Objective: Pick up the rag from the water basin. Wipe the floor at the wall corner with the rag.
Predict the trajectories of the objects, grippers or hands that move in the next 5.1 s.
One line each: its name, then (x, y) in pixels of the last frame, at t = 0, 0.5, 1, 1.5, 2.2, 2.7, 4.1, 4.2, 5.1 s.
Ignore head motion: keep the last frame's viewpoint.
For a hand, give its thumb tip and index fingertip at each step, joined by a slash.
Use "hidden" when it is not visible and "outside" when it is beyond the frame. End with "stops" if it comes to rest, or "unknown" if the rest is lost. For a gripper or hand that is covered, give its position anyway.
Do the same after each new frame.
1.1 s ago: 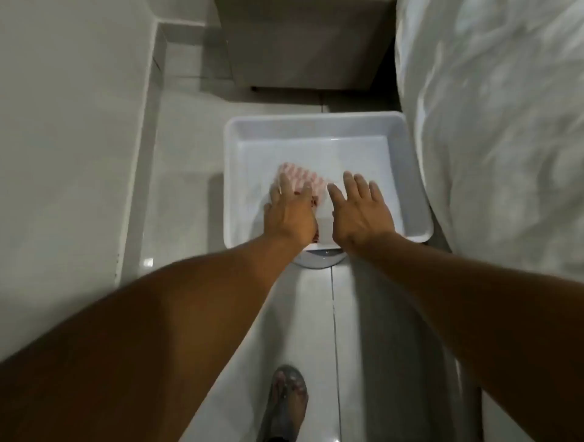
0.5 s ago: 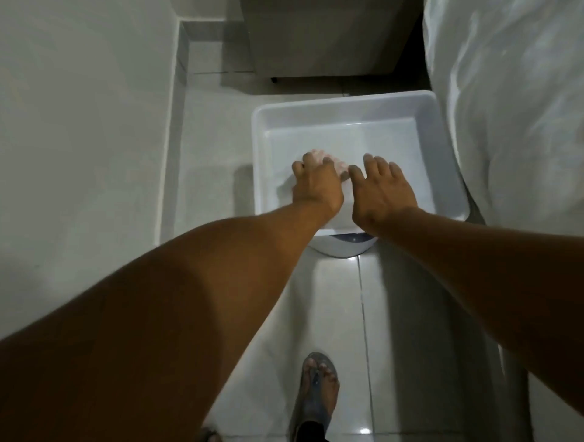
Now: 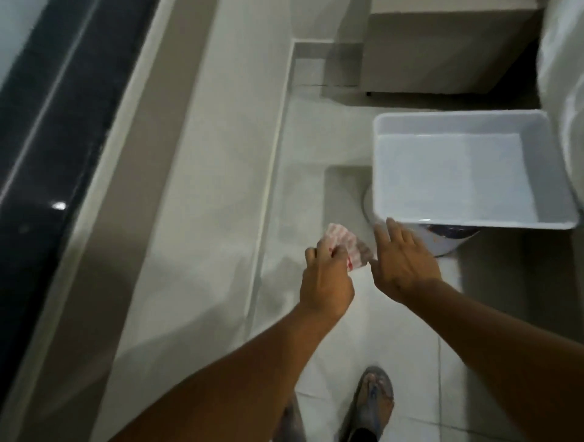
red and white checkered rag: (345, 246) (269, 311) (265, 319) (269, 293) (268, 302) (267, 268) (272, 236) (268, 250) (275, 222)
left hand: (341, 274)/(342, 245) (268, 331)/(268, 312) (279, 328)/(274, 307) (276, 299)/(269, 283) (271, 310)/(269, 296) (274, 280)/(277, 261) (282, 242)/(280, 226) (278, 255)/(278, 238) (282, 228)/(283, 214)
right hand: (371, 254)/(378, 222) (311, 326)/(318, 299) (307, 306)/(314, 283) stops

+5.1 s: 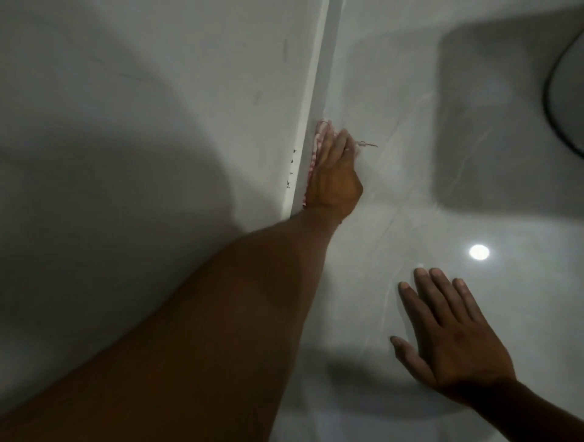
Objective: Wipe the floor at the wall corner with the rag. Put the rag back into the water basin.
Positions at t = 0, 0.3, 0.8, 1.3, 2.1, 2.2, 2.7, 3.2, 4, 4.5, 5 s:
red and white checkered rag: (327, 157) (310, 265) (315, 241) (338, 150) (305, 327) (307, 310) (342, 111) (300, 350) (319, 230) (310, 367) hidden
left hand: (341, 167)/(344, 137) (323, 282)/(332, 250) (325, 255)/(335, 227) (348, 171)/(372, 141) (314, 341)/(328, 319) (315, 321)/(333, 298) (348, 123)/(367, 99) (307, 375)/(328, 342) (318, 251)/(336, 215) (316, 404)/(324, 353) unknown
right hand: (395, 335)/(407, 281) (396, 335)/(408, 282) (398, 337)/(411, 282) (397, 335)/(411, 281) (397, 336)/(410, 282) (397, 337)/(410, 282) (396, 333)/(409, 280) (399, 335)/(412, 281) (398, 333)/(411, 281) (435, 328)/(443, 272) unknown

